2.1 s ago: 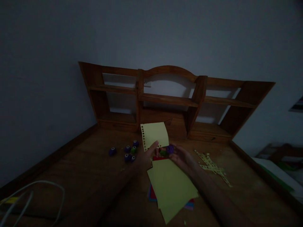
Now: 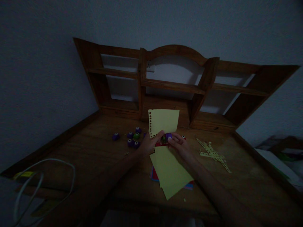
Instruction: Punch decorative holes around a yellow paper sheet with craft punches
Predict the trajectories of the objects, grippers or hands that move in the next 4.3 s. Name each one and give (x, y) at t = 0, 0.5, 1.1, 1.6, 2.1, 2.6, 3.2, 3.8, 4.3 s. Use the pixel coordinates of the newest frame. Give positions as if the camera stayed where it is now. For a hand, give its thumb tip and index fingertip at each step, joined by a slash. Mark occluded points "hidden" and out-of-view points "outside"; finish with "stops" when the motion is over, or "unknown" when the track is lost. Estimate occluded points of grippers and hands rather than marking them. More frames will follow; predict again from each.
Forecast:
yellow paper sheet with punched holes: (163, 122) (163, 122) (163, 122) (165, 125) (167, 127) (167, 127) (163, 124) (160, 122) hidden

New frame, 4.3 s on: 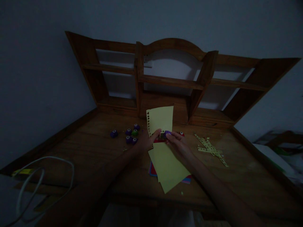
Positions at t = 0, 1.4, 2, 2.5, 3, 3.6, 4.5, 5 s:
yellow paper sheet with punched holes: hidden (163, 122) (159, 123) (156, 120) (155, 119) (153, 117) (159, 121) (160, 122)

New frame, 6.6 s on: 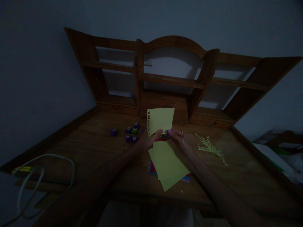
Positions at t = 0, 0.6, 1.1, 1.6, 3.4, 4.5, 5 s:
yellow paper sheet with punched holes: (160, 120) (159, 118) (158, 118) (155, 121) (154, 120) (150, 125) (150, 126)
left hand: (162, 131)/(162, 129) (161, 129)/(163, 127) (160, 128)/(161, 125) (162, 132)/(161, 129) (160, 132)/(160, 130) (161, 132)/(160, 131) (161, 132)/(160, 135)

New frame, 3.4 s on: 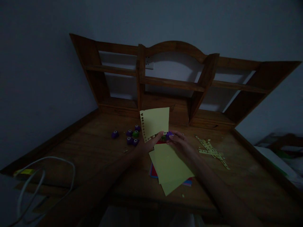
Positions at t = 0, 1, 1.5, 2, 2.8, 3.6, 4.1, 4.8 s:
yellow paper sheet with punched holes: (155, 122) (151, 128) (151, 129) (151, 128) (151, 133) (151, 139) stops
purple craft punch: (169, 135) (167, 137) (169, 135) (172, 135) (176, 138) (171, 137) (171, 137) (172, 135)
right hand: (171, 137)/(170, 132) (169, 136)/(167, 133) (171, 135)/(168, 131) (176, 132)/(171, 133) (177, 134)/(173, 135) (174, 134)/(172, 133) (174, 134)/(171, 133) (176, 132)/(174, 132)

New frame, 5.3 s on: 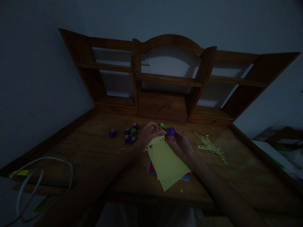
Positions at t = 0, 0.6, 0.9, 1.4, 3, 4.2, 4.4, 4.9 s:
yellow paper sheet with punched holes: (153, 141) (152, 143) (152, 143) (152, 143) (152, 143) (154, 139) (160, 128) (164, 120)
purple craft punch: (170, 131) (170, 131) (170, 133) (172, 136) (172, 138) (174, 137) (182, 133) (186, 132)
left hand: (163, 132)/(158, 129) (163, 132)/(160, 127) (163, 131)/(161, 127) (163, 131)/(161, 127) (158, 127)/(158, 125) (156, 125)/(154, 123) (149, 122)/(148, 120) (164, 133)/(167, 129)
right hand: (174, 128)/(172, 129) (173, 128)/(172, 129) (172, 129)/(170, 130) (173, 130)/(168, 129) (162, 139)/(167, 141) (164, 137)/(170, 138) (172, 131)/(178, 134) (176, 129)/(182, 132)

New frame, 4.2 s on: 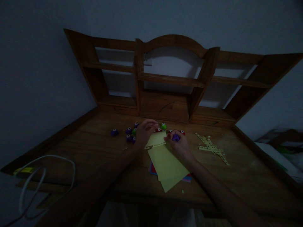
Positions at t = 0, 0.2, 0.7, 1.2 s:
yellow paper sheet with punched holes: (156, 139) (161, 128) (166, 120) (158, 121)
purple craft punch: (176, 137) (184, 134) (188, 132) (183, 134)
left hand: (157, 126)/(156, 123) (151, 123)/(149, 120) (165, 134)/(169, 129) (157, 126)/(159, 125)
right hand: (166, 137)/(172, 138) (174, 132)/(180, 134) (178, 130)/(184, 133) (173, 132)/(178, 135)

